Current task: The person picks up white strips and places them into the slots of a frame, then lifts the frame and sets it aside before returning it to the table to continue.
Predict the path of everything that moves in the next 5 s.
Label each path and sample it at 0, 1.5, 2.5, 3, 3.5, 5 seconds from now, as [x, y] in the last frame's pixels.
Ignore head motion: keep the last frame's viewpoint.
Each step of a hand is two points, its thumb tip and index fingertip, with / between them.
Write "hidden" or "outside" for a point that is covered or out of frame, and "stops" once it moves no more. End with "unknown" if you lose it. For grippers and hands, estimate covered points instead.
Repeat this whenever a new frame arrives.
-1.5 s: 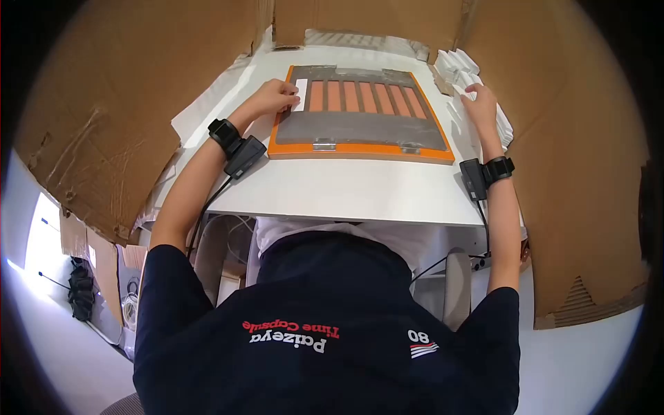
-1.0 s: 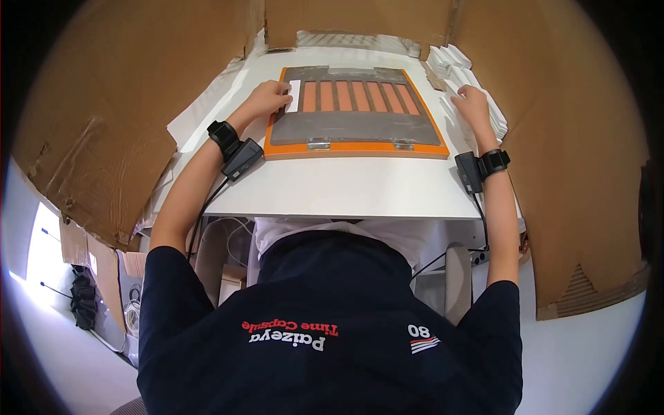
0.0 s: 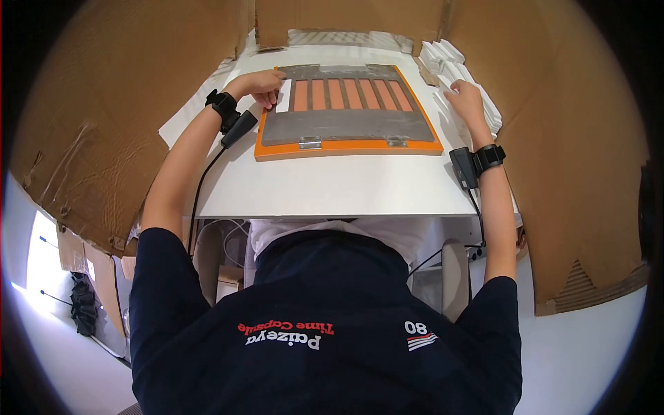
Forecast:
white strip: [447, 83] [455, 74] [440, 112] [439, 112] [441, 110] [417, 100]
right hand: [448, 93]/[453, 87] [466, 90]/[461, 78] [439, 117]/[435, 108] [435, 118]/[434, 112] [432, 106]/[434, 109] [417, 95]/[409, 91]

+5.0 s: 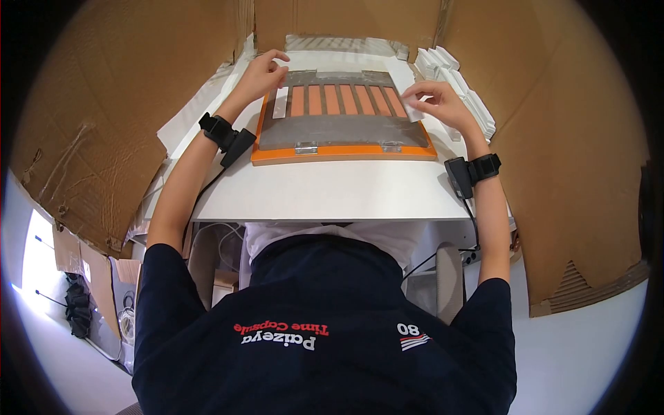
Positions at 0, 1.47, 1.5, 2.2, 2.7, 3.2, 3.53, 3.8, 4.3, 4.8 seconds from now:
white strip: [412, 106] [295, 97] [295, 97] [299, 98] stops
left hand: [289, 69]/[290, 62] [291, 102]/[289, 90] [291, 102]/[290, 90] [295, 103]/[294, 98] [293, 101]/[293, 94] [294, 101]/[294, 91] [295, 102]/[299, 95] [296, 103]/[299, 97] stops
right hand: [412, 101]/[405, 97] [403, 109]/[398, 110] [403, 108]/[398, 110] [403, 109]/[399, 112] [402, 111]/[399, 112] [404, 110]/[399, 111] [425, 93]/[426, 84] [445, 100]/[454, 91] [454, 101]/[457, 96] [458, 101]/[456, 92]

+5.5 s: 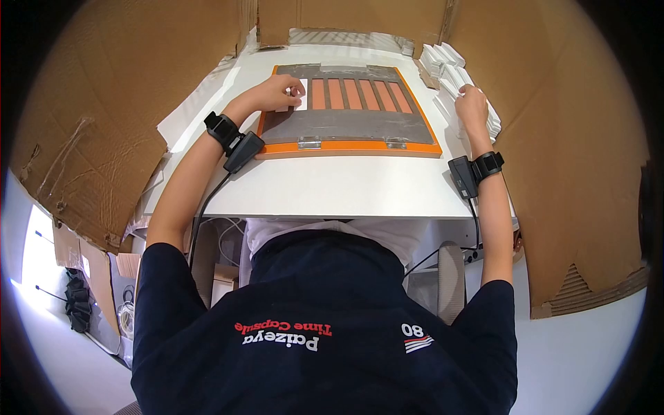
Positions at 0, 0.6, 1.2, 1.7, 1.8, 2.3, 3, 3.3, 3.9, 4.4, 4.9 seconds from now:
white strip: [451, 89] [454, 71] [439, 112] [438, 114] [438, 114] [438, 112] [439, 115] [438, 116] [399, 81] [384, 93] [321, 88]
right hand: [464, 98]/[462, 92] [460, 83]/[461, 75] [440, 111]/[436, 107] [433, 116]/[433, 112] [433, 119]/[433, 116] [435, 119]/[435, 110] [433, 122]/[434, 113] [433, 116]/[434, 113] [412, 94]/[399, 83] [407, 120]/[388, 93] [403, 119]/[389, 83]

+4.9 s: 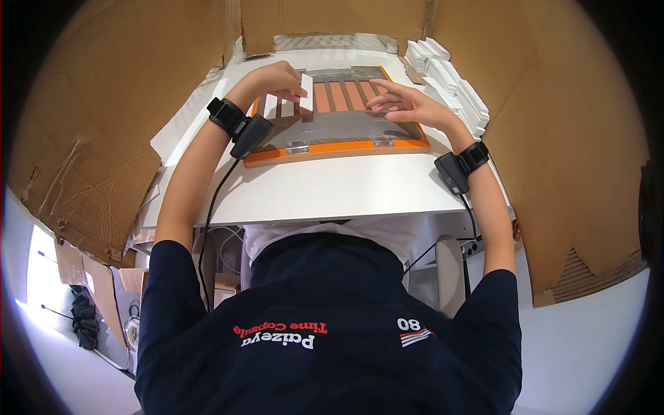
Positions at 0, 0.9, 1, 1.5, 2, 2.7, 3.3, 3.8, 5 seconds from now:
white strip: hidden hidden hidden hidden hidden hidden [437, 84] [436, 84] [418, 84]
left hand: [304, 93]/[299, 81] [304, 97]/[300, 88] [304, 97]/[300, 87] [304, 96]/[300, 86] [304, 96]/[298, 85] [305, 99]/[301, 83] [287, 132]/[307, 84] [288, 131]/[304, 85] [289, 132]/[290, 118]

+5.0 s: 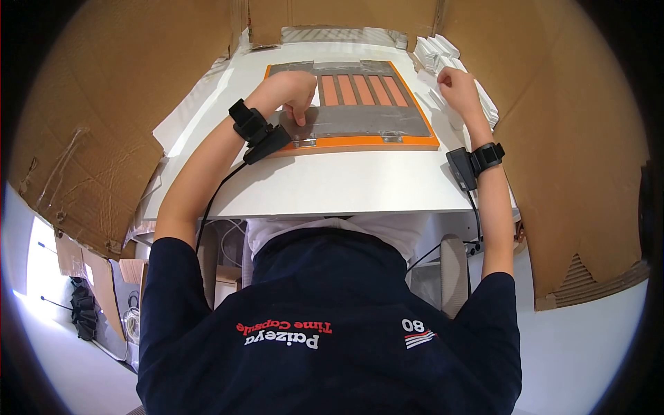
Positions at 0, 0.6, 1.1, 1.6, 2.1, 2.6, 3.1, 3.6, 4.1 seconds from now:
white strip: [428, 81] [435, 108] [435, 107] [435, 105] [436, 107] [427, 87] [383, 82] [376, 87] [334, 79]
left hand: [296, 124]/[297, 110] [299, 123]/[298, 110] [298, 123]/[299, 109] [298, 123]/[301, 108] [298, 121]/[299, 106] [306, 117]/[308, 104] [374, 87]/[360, 70] [371, 91]/[354, 71] [330, 78]/[322, 63]
right hand: [445, 83]/[441, 80] [434, 117]/[431, 110] [434, 110]/[430, 107] [435, 106]/[432, 99] [435, 111]/[431, 106] [426, 89]/[420, 83] [402, 101]/[385, 87] [402, 112]/[380, 89] [401, 128]/[384, 80]

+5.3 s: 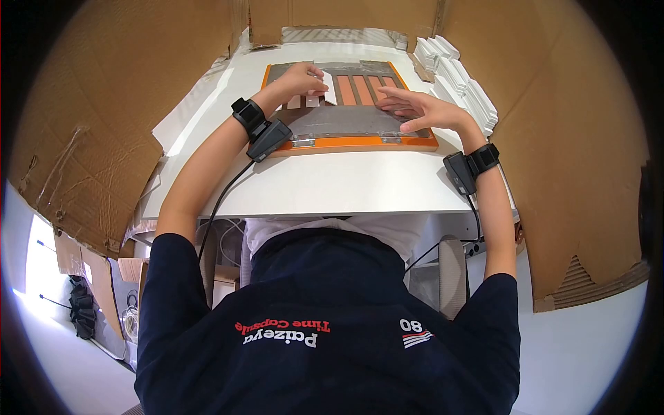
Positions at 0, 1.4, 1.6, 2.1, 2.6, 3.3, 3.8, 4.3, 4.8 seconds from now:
white strip: hidden hidden hidden hidden hidden [445, 84] [444, 83] [454, 72] [430, 74]
left hand: [325, 87]/[323, 77] [327, 90]/[324, 78] [327, 90]/[324, 78] [327, 101]/[330, 84] [347, 108]/[337, 90] [346, 149]/[327, 131] stops

